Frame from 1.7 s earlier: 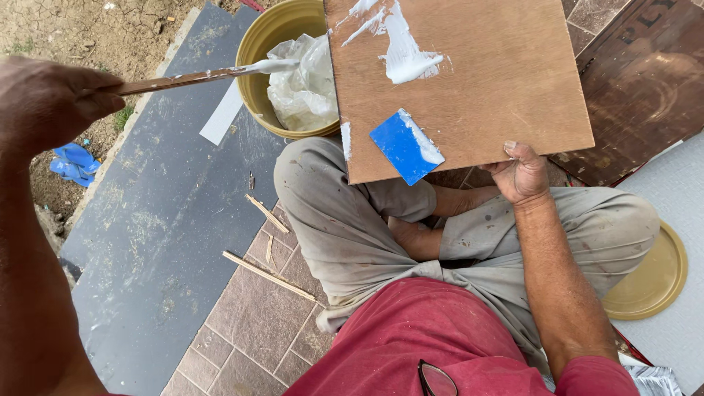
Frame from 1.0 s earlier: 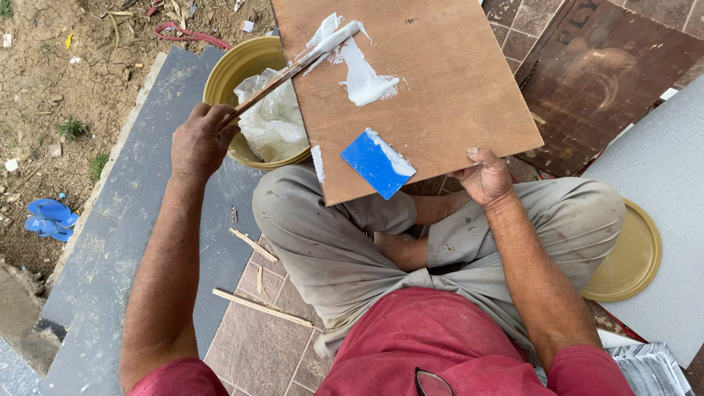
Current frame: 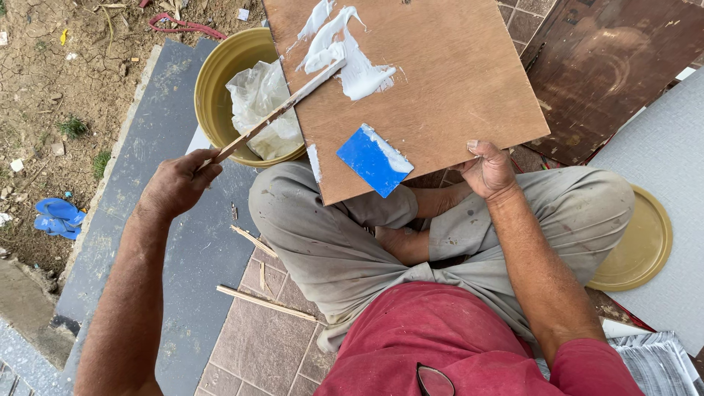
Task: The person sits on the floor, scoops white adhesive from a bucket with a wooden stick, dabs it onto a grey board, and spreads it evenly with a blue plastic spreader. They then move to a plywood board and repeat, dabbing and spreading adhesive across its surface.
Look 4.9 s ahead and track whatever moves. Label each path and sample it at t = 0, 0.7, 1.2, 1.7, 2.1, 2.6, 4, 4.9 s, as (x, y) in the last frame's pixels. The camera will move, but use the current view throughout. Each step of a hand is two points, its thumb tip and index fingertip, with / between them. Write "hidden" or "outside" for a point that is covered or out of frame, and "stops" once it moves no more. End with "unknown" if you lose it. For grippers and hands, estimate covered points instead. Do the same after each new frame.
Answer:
long wooden glue stick: (267, 119) (187, 125) (232, 137) (173, 132) (199, 86) (314, 75) (246, 45) (236, 40)
left hand: (219, 168)/(218, 155) (136, 135)/(130, 139) (218, 146)/(217, 139) (108, 170)/(95, 153) (142, 142)/(127, 118) (261, 113)/(258, 101) (207, 101)/(202, 93) (200, 104)/(198, 87)

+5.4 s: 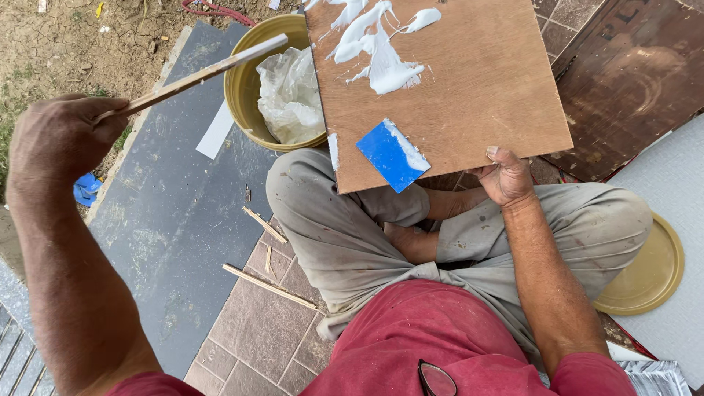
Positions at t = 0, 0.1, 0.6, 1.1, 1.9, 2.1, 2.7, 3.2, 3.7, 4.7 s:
long wooden glue stick: (192, 79) (197, 104) (236, 111) (360, 121) stops
brown plywood board: (435, 68) (435, 68) (437, 89) (627, 223) (588, 254) (589, 253) (586, 258) (589, 255) (606, 231) (586, 239)
blue plastic spreader: (393, 155) (393, 155) (393, 155) (393, 155) (527, 244) (535, 245) (515, 212) (505, 206) (493, 202) (521, 170)
left hand: (126, 123)/(118, 113) (124, 132)/(120, 122) (250, 105)/(236, 72) (457, 205)/(462, 192) (491, 266)/(520, 258) (499, 269)/(523, 258) (505, 191)/(496, 202) (493, 194)/(491, 189) (490, 183)/(491, 186) (520, 165)/(516, 154)
right hand: (493, 149)/(482, 133) (493, 150)/(483, 133) (501, 167)/(491, 152) (637, 338)/(655, 301) (585, 328)/(595, 303) (579, 329)/(591, 304) (554, 352)/(561, 324) (558, 353)/(563, 329) (664, 394)/outside (607, 311)/(646, 313)

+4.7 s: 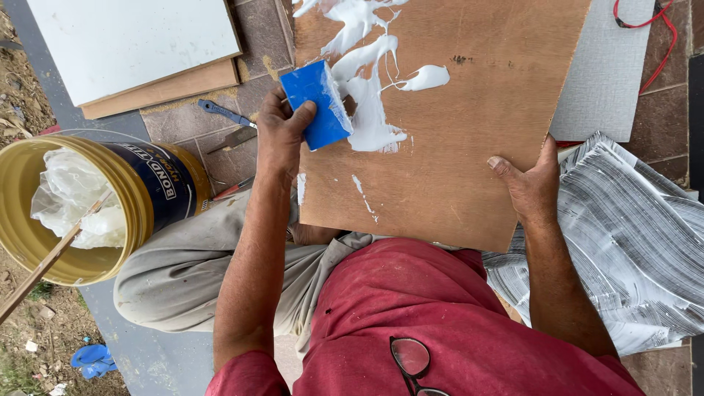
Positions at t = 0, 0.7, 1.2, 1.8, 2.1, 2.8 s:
blue plastic spreader: (317, 105) outside outside outside outside (385, 18)
left hand: (309, 104)/(300, 94) outside outside outside outside (374, 36)/(375, 27)

